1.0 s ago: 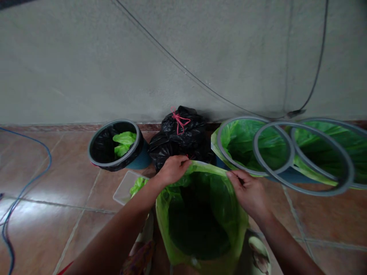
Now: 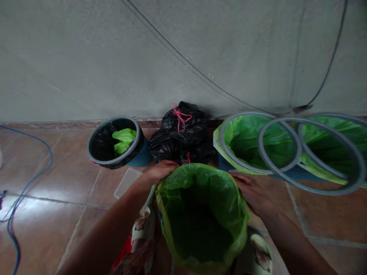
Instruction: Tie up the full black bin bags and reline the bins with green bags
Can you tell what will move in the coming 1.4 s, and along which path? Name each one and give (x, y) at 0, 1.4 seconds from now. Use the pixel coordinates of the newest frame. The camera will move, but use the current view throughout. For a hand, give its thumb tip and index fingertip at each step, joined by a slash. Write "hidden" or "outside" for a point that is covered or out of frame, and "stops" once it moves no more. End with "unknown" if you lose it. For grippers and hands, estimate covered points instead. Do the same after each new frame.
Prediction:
left hand: (180, 169)/(182, 172) (165, 213)/(170, 205)
right hand: (228, 176)/(224, 179) (243, 214)/(235, 211)

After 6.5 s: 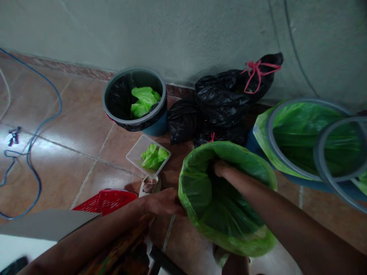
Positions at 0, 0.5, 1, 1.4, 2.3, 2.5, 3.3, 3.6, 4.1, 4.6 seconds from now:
green bin bag: hidden (227, 194) (227, 191) (236, 191) (229, 184) (229, 185) (226, 190) (216, 189) (226, 194) (226, 194)
grey bin rim ring: (357, 163) (357, 163) (357, 163) (357, 163) (357, 163) (357, 163) (357, 163) (357, 163) (359, 167) (277, 177)

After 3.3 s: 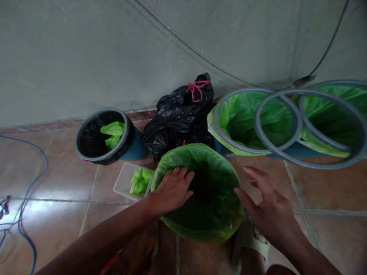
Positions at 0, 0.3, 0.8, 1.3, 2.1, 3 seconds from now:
grey bin rim ring: (310, 128) (310, 128) (307, 130) (246, 163) (203, 201) (201, 194)
left hand: (191, 194)/(194, 177) (185, 194)/(188, 183) (184, 152)/(186, 143) (155, 139)/(167, 137) (155, 180)/(158, 181) (160, 176)/(161, 170)
right hand: (239, 190)/(242, 170) (236, 190)/(237, 171) (320, 152)/(304, 159) (290, 202)/(271, 200) (243, 207)/(244, 184) (235, 194)/(239, 180)

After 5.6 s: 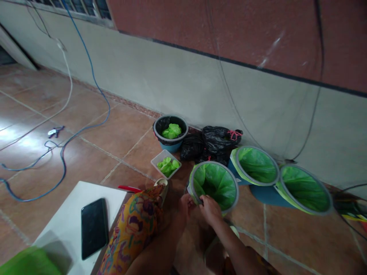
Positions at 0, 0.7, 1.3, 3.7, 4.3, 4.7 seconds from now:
blue plastic bin: (213, 188) (213, 188) (213, 188) (211, 185) (206, 185) (211, 186)
green bin bag: (213, 186) (213, 186) (213, 186) (211, 185) (206, 185) (212, 186)
grey bin rim ring: (213, 186) (213, 186) (212, 186) (210, 184) (205, 185) (210, 185)
right hand: (201, 205)/(200, 201) (205, 203)/(200, 201) (228, 176)/(231, 168) (230, 191)/(233, 182) (223, 195)/(221, 196) (243, 194)/(242, 190)

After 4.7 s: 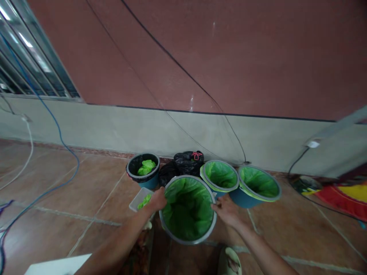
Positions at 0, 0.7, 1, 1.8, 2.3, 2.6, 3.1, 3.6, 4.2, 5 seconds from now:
blue plastic bin: (188, 209) (196, 212) (196, 204) (191, 195) (190, 189) (193, 187) (197, 192) (206, 197) (202, 197) (205, 191)
green bin bag: (188, 209) (196, 214) (194, 208) (191, 193) (191, 187) (188, 182) (197, 190) (216, 192) (203, 192) (206, 188)
grey bin rim ring: (188, 209) (195, 217) (192, 210) (188, 194) (187, 187) (186, 182) (197, 190) (218, 191) (210, 191) (212, 187)
right hand: (212, 205)/(212, 202) (213, 187)/(211, 193) (216, 193)/(212, 192) (219, 188)/(217, 185) (220, 187)/(218, 182) (225, 182)/(226, 183) (216, 196)/(218, 191) (228, 200)/(228, 195) (219, 198)/(221, 191) (224, 198)/(225, 192)

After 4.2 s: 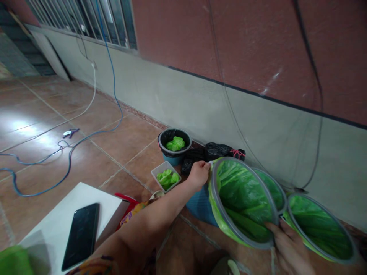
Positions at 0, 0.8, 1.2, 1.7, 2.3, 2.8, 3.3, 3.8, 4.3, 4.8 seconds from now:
blue plastic bin: (232, 202) (239, 199) (237, 197) (235, 195) (233, 186) (248, 189) (234, 190) (231, 195) (230, 219) (225, 225)
green bin bag: (243, 202) (250, 200) (245, 194) (247, 195) (252, 188) (254, 189) (234, 190) (231, 195) (230, 221) (223, 230)
grey bin rim ring: (245, 202) (251, 200) (249, 198) (246, 195) (255, 189) (256, 189) (234, 190) (231, 195) (229, 223) (223, 231)
left hand: (211, 163)/(210, 170) (214, 161)/(218, 170) (213, 163)/(215, 168) (211, 161)/(211, 161) (241, 201)/(234, 171) (211, 172)/(209, 156) (206, 173)/(202, 155) (203, 174)/(208, 164) (218, 187)/(230, 182) (218, 196)/(237, 189)
right hand: (263, 220)/(264, 212) (270, 223)/(271, 216) unknown

